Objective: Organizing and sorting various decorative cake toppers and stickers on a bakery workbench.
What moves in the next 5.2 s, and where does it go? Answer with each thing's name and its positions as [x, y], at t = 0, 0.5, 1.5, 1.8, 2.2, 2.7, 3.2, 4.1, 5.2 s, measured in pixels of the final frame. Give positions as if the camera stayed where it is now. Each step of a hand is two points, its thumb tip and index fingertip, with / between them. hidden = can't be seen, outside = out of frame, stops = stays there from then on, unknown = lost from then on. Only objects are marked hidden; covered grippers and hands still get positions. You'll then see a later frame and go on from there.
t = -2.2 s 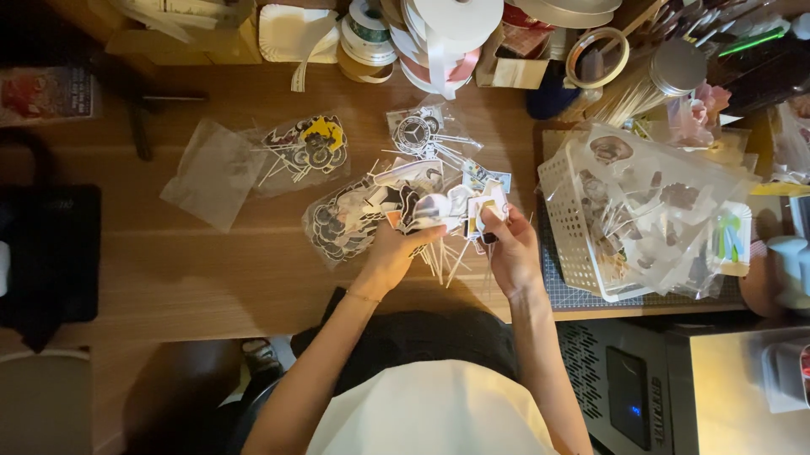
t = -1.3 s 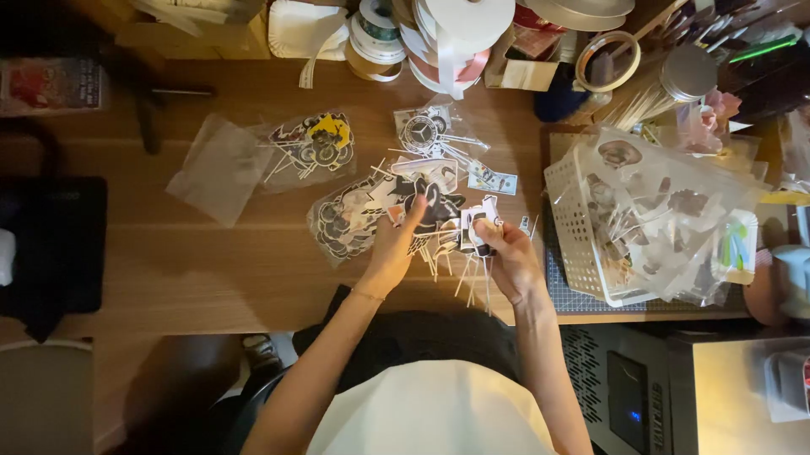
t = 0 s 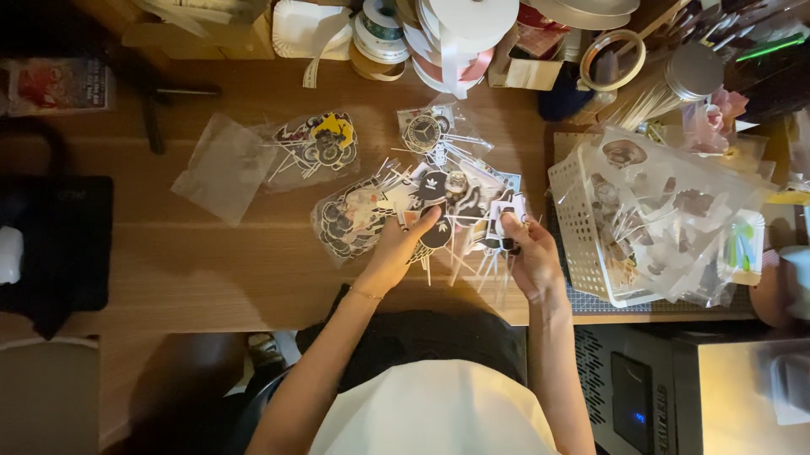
bunch of black-and-white logo cake toppers: [456, 215] [459, 216] [455, 219] [450, 217] [451, 219] [454, 219] [454, 239] [462, 216] [462, 224]
left hand: [436, 214]/[441, 211] [445, 227]/[441, 210] [439, 223]/[433, 204] [443, 219]/[437, 204] [433, 210]/[430, 201] [431, 219]/[440, 225] [439, 220]/[442, 226] [400, 199]/[413, 187] [440, 224]/[447, 221]
right hand: [509, 219]/[501, 212] [511, 218]/[502, 206] [504, 220]/[488, 215] [490, 226]/[485, 209] [498, 226]/[482, 221] [500, 224]/[493, 218] [481, 263]/[479, 250] [543, 222]/[527, 222] [485, 218]/[483, 202]

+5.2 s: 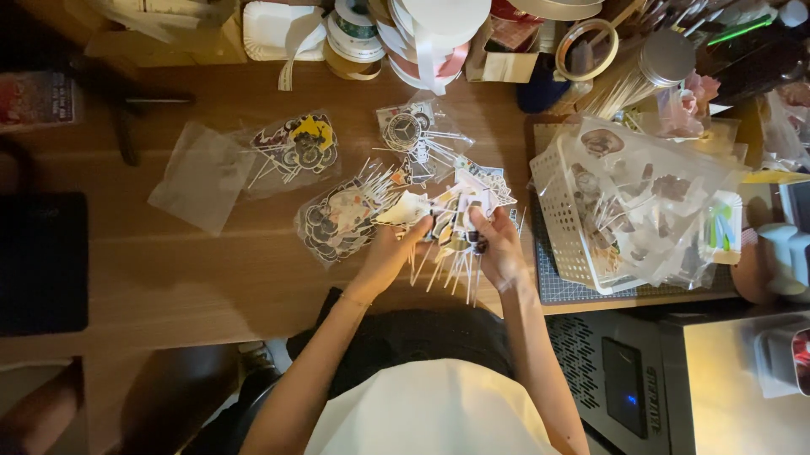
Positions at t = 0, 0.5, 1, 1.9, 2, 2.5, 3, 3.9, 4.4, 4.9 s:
bunch of black-and-white logo cake toppers: [449, 221] [450, 234] [424, 250] [400, 249] [393, 245] [391, 247] [389, 246] [399, 269] stops
bunch of portrait cake toppers: [343, 215] [343, 215] [343, 215] [306, 224] [297, 227] [299, 235] [286, 222] [291, 216] [330, 205] [464, 213]
clear plastic bag: [343, 217] [343, 217] [343, 217] [308, 226] [301, 227] [301, 235] [288, 222] [295, 218] [330, 205] [471, 214]
left hand: [428, 221]/[435, 218] [420, 214]/[407, 214] [394, 230]/[424, 233] [335, 255]/[273, 215] [332, 256]/[262, 221] [342, 260]/[272, 233] [336, 254]/[261, 228] [338, 251]/[267, 223] [365, 252]/[295, 203] [450, 259]/[414, 166]
right hand: [472, 214]/[470, 197] [478, 218]/[469, 214] [439, 241]/[435, 235] [404, 236]/[431, 220] [390, 232]/[418, 214] [436, 180]/[425, 148] [399, 263]/[404, 245] [380, 182]/[380, 176] [487, 196]/[493, 182] [540, 201]/[544, 176]

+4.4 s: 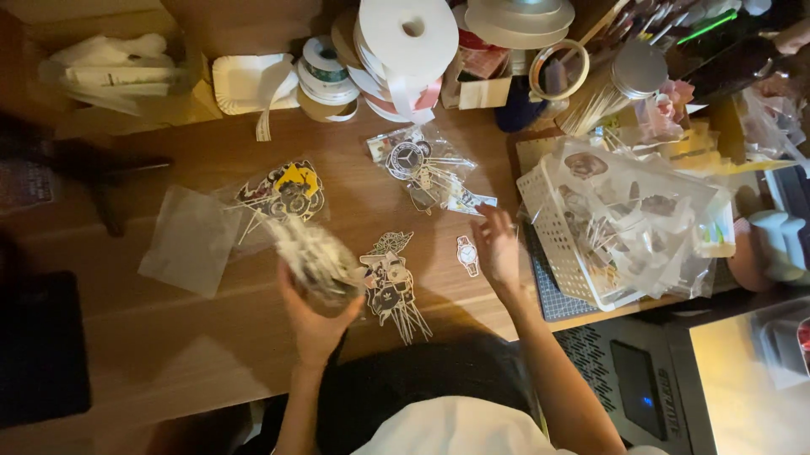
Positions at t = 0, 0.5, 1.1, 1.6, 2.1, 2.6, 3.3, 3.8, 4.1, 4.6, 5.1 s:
bunch of portrait cake toppers: [319, 262] [450, 255] [414, 260] [397, 289] [401, 287] [384, 298] [389, 268] [407, 235] [440, 238] [524, 223] [601, 278]
clear plastic bag: [319, 262] [462, 264] [426, 267] [404, 304] [410, 301] [385, 310] [387, 272] [374, 210] [294, 199] [269, 239] [323, 279]
left hand: [359, 297]/[283, 256] [445, 300]/[398, 217] [367, 270]/[375, 258] [366, 276]/[371, 265] [342, 272]/[354, 270] [342, 261]/[359, 254] [335, 217]/[346, 224] [306, 167]/[324, 172] [206, 178]/[232, 183] [206, 249]/[189, 244] [571, 302]/[579, 291]
right hand: [473, 224]/[478, 209] [525, 234]/[526, 208] [544, 253]/[566, 224] [478, 296]/[492, 276] [458, 307]/[478, 262] [443, 327]/[430, 295] [418, 289]/[413, 273] [430, 271]/[429, 254] [464, 274]/[458, 246] [534, 267]/[515, 249] [589, 328]/[569, 311]

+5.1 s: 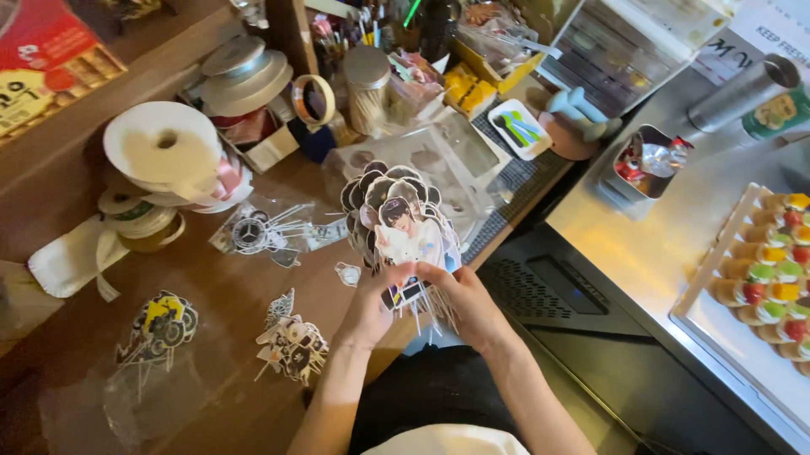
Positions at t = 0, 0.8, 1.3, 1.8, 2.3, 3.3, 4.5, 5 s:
bunch of portrait cake toppers: [400, 227] [395, 219] [377, 235] [372, 240] [378, 244] stops
left hand: [395, 260]/[407, 246] [408, 250]/[408, 225] [392, 271]/[383, 243] [377, 282]/[369, 256] [387, 284]/[377, 256] [378, 280]/[365, 253] [368, 273]/[354, 250] [383, 277]/[367, 249]
right hand: [425, 268]/[413, 264] [422, 241]/[442, 204] [421, 247]/[432, 232] [444, 246]/[433, 250] [445, 251]/[438, 250] [434, 263]/[426, 250] [454, 247]/[444, 242] [439, 261]/[442, 244]

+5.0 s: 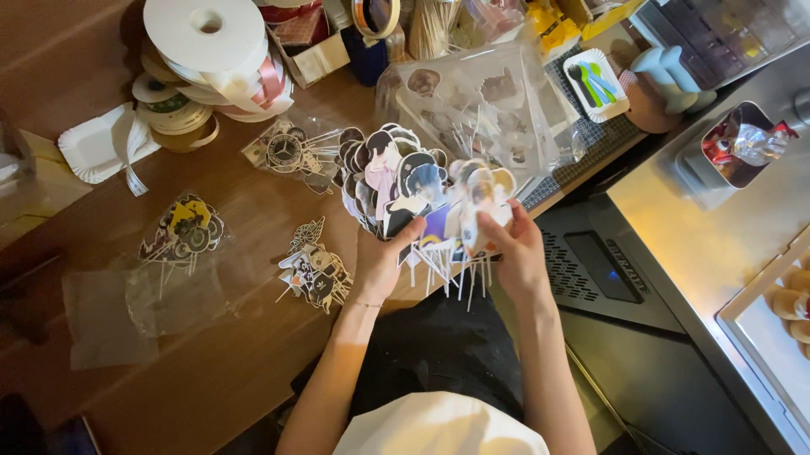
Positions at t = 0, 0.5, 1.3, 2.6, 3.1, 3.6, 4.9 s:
bunch of portrait cake toppers: [424, 192] [422, 197] [410, 196] [412, 206] [413, 206] [417, 207] [490, 192]
left hand: [424, 225]/[410, 192] [416, 224]/[403, 190] [402, 215]/[393, 196] [410, 242]/[400, 213] [394, 228]/[390, 208] [413, 232]/[404, 206] [491, 207]/[477, 177]
right hand: [485, 217]/[489, 199] [484, 227]/[482, 224] [476, 228]/[471, 221] [467, 234]/[462, 218] [471, 229]/[463, 212] [472, 235]/[482, 208] [577, 232]/[558, 219]

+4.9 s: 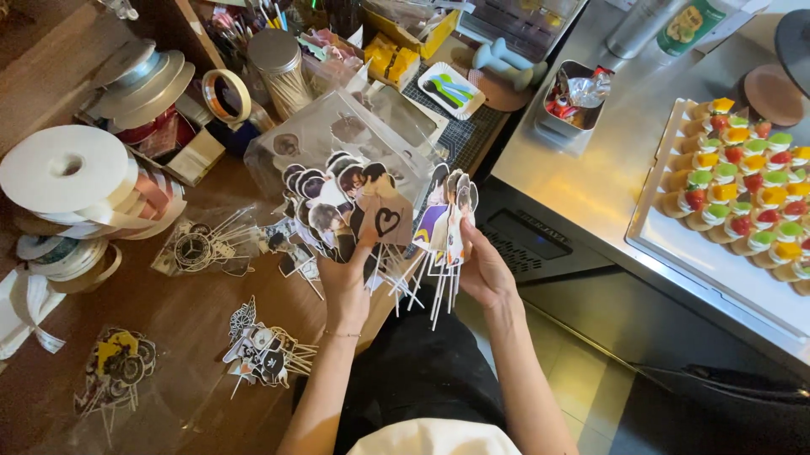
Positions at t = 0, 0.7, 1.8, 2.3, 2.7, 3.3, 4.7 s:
bunch of portrait cake toppers: [377, 219] [393, 209] [417, 217] [411, 219] [412, 221] [423, 227] [410, 229]
left hand: [372, 234]/[357, 212] [376, 239]/[363, 222] [414, 241]/[400, 216] [420, 252]/[407, 222] [405, 247]/[399, 224] [425, 263]/[413, 231] [405, 255]/[396, 232]
right hand: [468, 223]/[453, 217] [479, 210]/[462, 205] [481, 232]/[470, 226] [473, 235]/[462, 227] [475, 231]/[465, 225] [475, 234]/[465, 229] [473, 240]/[460, 229]

